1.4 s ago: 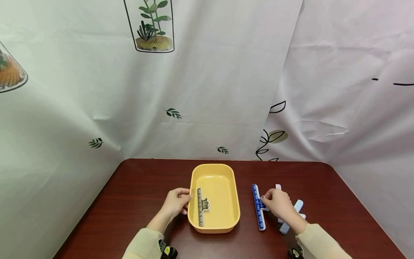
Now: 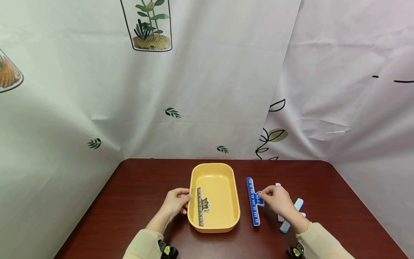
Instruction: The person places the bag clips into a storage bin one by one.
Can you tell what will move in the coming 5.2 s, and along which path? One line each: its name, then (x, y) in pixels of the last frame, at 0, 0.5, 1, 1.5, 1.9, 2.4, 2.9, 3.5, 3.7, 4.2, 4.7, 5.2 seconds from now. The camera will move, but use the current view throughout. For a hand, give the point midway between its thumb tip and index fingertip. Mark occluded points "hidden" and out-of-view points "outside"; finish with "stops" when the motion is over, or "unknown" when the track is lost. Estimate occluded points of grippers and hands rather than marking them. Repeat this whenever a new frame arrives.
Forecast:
dark blue bag clip: (254, 201) (252, 200) (248, 200) (246, 199) (243, 199) (238, 198) (234, 198) (230, 198) (229, 198) (228, 198) (225, 197) (222, 199)
right hand: (259, 198) (257, 197) (253, 195) (250, 195) (247, 195) (243, 194) (239, 194) (234, 194) (234, 195) (232, 195) (229, 195) (225, 197)

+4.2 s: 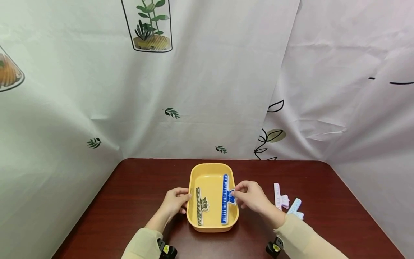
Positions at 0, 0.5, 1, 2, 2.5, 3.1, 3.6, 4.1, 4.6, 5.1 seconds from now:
dark blue bag clip: (226, 198) (224, 197) (220, 198) (215, 202) (214, 203) (212, 204) stops
right hand: (230, 195) (228, 195) (223, 197) (216, 199) (214, 201) (212, 204) (210, 204) (210, 204) (213, 207) (214, 208)

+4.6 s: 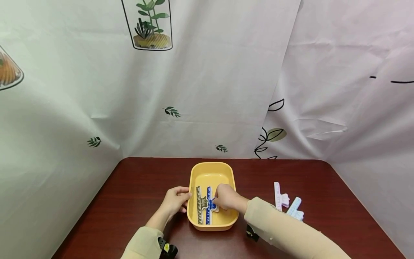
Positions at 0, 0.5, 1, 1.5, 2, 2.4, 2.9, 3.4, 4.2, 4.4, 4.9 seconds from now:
right hand: (213, 206) (214, 207) (212, 205) (210, 204) (210, 204) (211, 202) (212, 200) (214, 197) (219, 196) (221, 195) (225, 194)

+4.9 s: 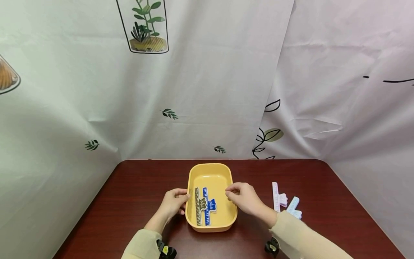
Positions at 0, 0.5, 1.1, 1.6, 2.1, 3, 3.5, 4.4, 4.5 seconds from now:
right hand: (223, 195) (227, 194) (231, 194) (237, 195) (241, 197) (249, 197) (253, 197) (264, 190) (265, 190)

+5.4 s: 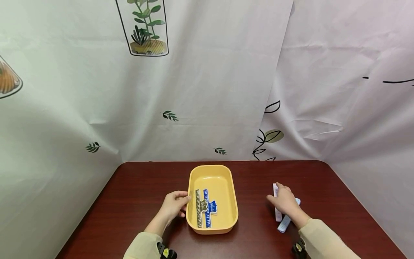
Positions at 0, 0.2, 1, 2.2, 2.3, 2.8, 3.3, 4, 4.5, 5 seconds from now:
pale pink bag clip: (278, 201) (278, 201) (278, 201) (277, 202) (277, 202) (275, 202) (274, 203) (271, 201) (268, 201) (266, 200)
right hand: (272, 191) (274, 191) (279, 198) (281, 204) (280, 203) (279, 202) (278, 201) (274, 199) (271, 198) (270, 197)

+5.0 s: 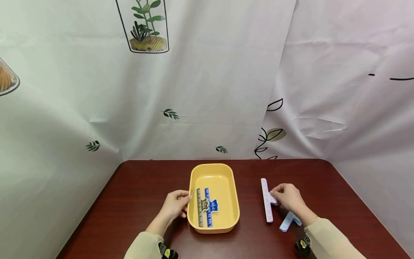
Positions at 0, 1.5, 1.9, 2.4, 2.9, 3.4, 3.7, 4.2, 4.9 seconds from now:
pale pink bag clip: (268, 199) (264, 197) (261, 197) (260, 196) (259, 197) (257, 198) (255, 198) (253, 199) (252, 199)
right hand: (272, 196) (267, 193) (265, 193) (264, 192) (262, 193) (260, 193) (259, 193) (256, 194) (254, 194)

